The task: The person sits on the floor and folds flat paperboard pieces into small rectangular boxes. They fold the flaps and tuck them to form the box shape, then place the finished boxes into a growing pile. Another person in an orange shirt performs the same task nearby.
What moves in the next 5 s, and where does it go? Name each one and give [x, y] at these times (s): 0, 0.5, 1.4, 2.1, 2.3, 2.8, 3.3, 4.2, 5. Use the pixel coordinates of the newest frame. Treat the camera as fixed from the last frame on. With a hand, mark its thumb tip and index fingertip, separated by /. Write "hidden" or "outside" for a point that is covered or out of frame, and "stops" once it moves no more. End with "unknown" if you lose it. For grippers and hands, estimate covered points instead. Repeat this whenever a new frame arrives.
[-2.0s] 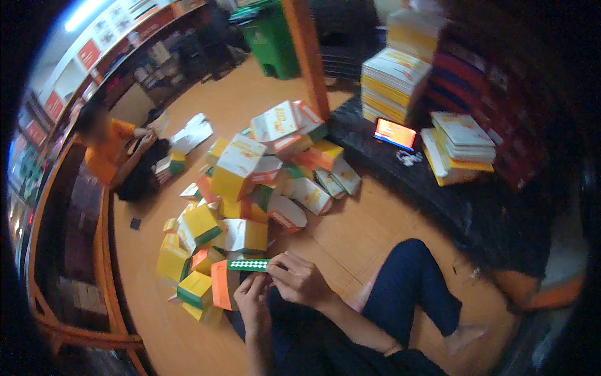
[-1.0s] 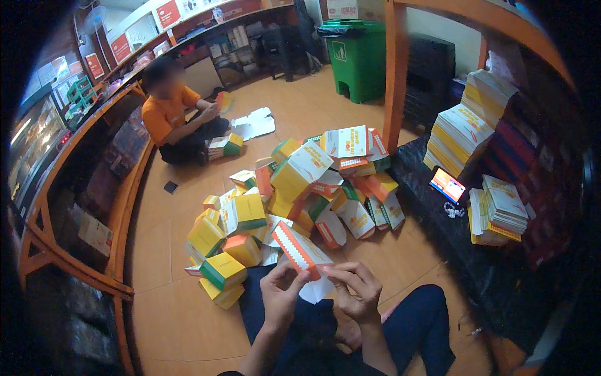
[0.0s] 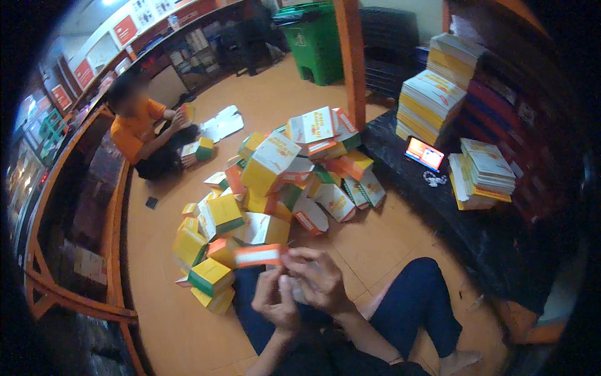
white and yellow paperboard box: [266, 263] [253, 260] [266, 265] [262, 271] [262, 279] [261, 270] [270, 271] [272, 293] [286, 246]
left hand: [283, 274]/[284, 268] [276, 265]/[268, 250] [302, 278]/[293, 270] [304, 280]/[297, 272] [304, 279]/[297, 271] [300, 281]/[295, 272] [295, 277]/[292, 267] [285, 294]/[288, 285] [305, 276]/[307, 267]
right hand: [295, 274]/[288, 260] [305, 267]/[301, 254] [300, 276]/[310, 268] [307, 275]/[311, 268] [308, 274]/[311, 265] [304, 274]/[307, 267] [311, 268]/[310, 245] [315, 277]/[304, 261] [314, 277]/[312, 268]

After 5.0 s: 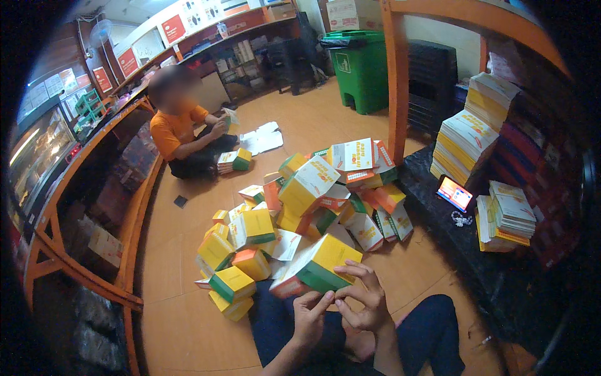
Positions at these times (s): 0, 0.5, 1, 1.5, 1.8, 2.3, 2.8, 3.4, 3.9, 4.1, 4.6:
white and yellow paperboard box: [316, 267] [370, 304] [342, 292] [355, 311] [350, 310] [349, 306] [349, 306] [348, 301] [343, 299] [359, 297] [363, 315]
left hand: [330, 297]/[333, 289] [341, 328]/[349, 316] [327, 277]/[329, 277] [335, 286]/[338, 287] [329, 285]/[335, 284] [324, 286]/[331, 285] [327, 286]/[334, 285] [324, 284]/[329, 283] [323, 283]/[324, 280] [353, 296]/[352, 288] [349, 307]/[362, 303]
right hand: [339, 299]/[339, 290] [389, 267]/[381, 256] [347, 275]/[346, 269] [367, 303]/[369, 280] [455, 222]/[460, 212] [465, 216]/[470, 209] [465, 219]/[469, 212] [371, 299]/[373, 295] [359, 301]/[361, 301] [379, 296]/[378, 295] [379, 304]/[373, 301]

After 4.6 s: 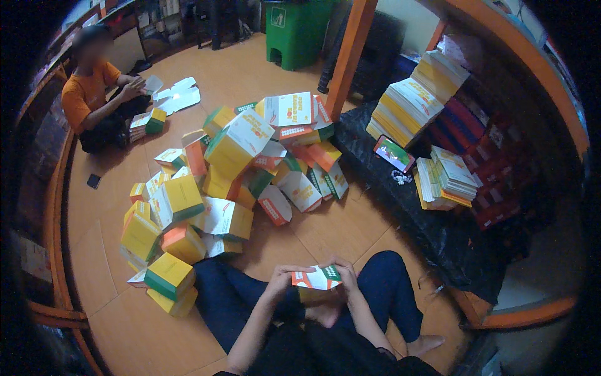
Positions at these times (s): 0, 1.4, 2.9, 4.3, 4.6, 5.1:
white and yellow paperboard box: [316, 281] [306, 258] [303, 255] [298, 253] [298, 248] [284, 232]
white and yellow paperboard box: [272, 202] [272, 202] [272, 202] [279, 206] [298, 186] [310, 243]
left hand: [299, 275]/[312, 269] [300, 258]/[283, 252] [293, 256]/[293, 250] [309, 261]/[298, 247] [310, 261]/[294, 240] [325, 272]/[306, 249]
right hand: [328, 267]/[321, 265] [330, 247]/[341, 236] [324, 246]/[327, 239] [274, 188]/[265, 178] [323, 188]/[325, 169] [311, 287]/[327, 258]

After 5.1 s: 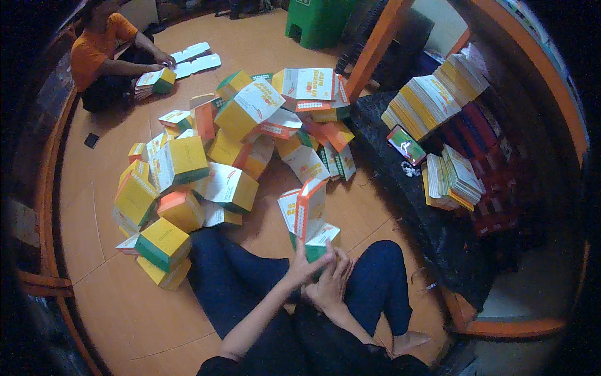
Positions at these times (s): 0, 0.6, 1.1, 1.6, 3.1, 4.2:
white and yellow paperboard box: [314, 222] [342, 249] [319, 238] [304, 228] [302, 219] hidden
white and yellow paperboard box: [230, 187] [230, 187] [230, 187] [230, 187] [228, 190] [308, 235]
left hand: [326, 253]/[308, 228] [325, 258]/[319, 233] [312, 247]/[297, 225] [306, 241]/[291, 230] [301, 238]/[290, 227] [289, 244]/[288, 227]
right hand: [311, 267]/[332, 239] [341, 267]/[354, 237] [323, 234]/[324, 220] [310, 219]/[313, 220] [233, 189]/[243, 169] [318, 231]/[316, 226]

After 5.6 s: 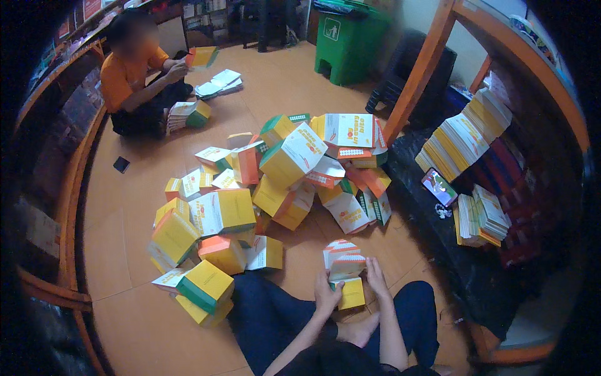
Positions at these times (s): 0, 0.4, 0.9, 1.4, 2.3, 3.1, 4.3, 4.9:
white and yellow paperboard box: [347, 279] [351, 284] [347, 287] [346, 284] [330, 265] [345, 290] hidden hidden
white and yellow paperboard box: [293, 155] [293, 155] [293, 155] [293, 155] [292, 153] [346, 240] [338, 272] [339, 271]
left hand: [343, 283]/[331, 272] [344, 286]/[329, 269] [340, 288]/[335, 275] [342, 286]/[331, 273] [336, 280]/[333, 274] [331, 278]/[331, 271] [328, 274]/[323, 278] [336, 279]/[324, 271]
right hand: [368, 254]/[364, 257] [355, 273]/[367, 262] [355, 289]/[362, 274] [356, 276]/[362, 269] [303, 159]/[324, 158] [364, 237]/[360, 222] [348, 267]/[348, 266] [349, 269]/[353, 267]

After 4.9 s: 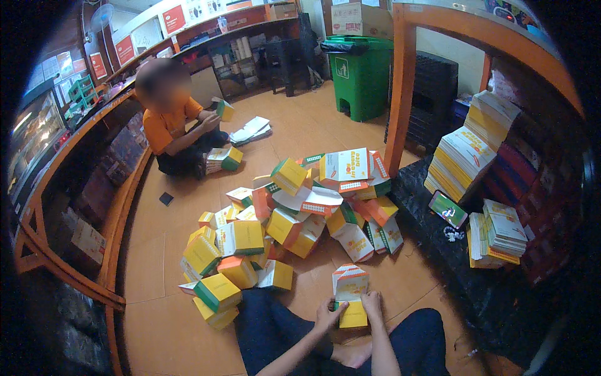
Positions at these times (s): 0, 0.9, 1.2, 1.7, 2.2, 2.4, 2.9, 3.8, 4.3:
white and yellow paperboard box: [351, 298] [351, 293] [343, 286] [343, 291] [342, 289] [342, 288] [340, 292] [337, 293] hidden
white and yellow paperboard box: [312, 199] [312, 199] [312, 199] [312, 199] [312, 199] [312, 199] [312, 199] [336, 222] [332, 289]
left hand: [346, 305]/[337, 298] [341, 298]/[329, 291] [353, 297]/[346, 284] [351, 302]/[353, 287] [348, 300]/[349, 288] [348, 300]/[348, 289] [340, 295]/[338, 284] [319, 239]/[305, 227] [322, 292]/[323, 291]
right hand: [363, 297]/[368, 296] [354, 290]/[369, 287] [351, 290]/[359, 289] [360, 291]/[362, 292] [358, 289]/[361, 292] [358, 289]/[360, 292] [357, 290]/[360, 292] [355, 289]/[359, 290] [348, 295]/[348, 289]

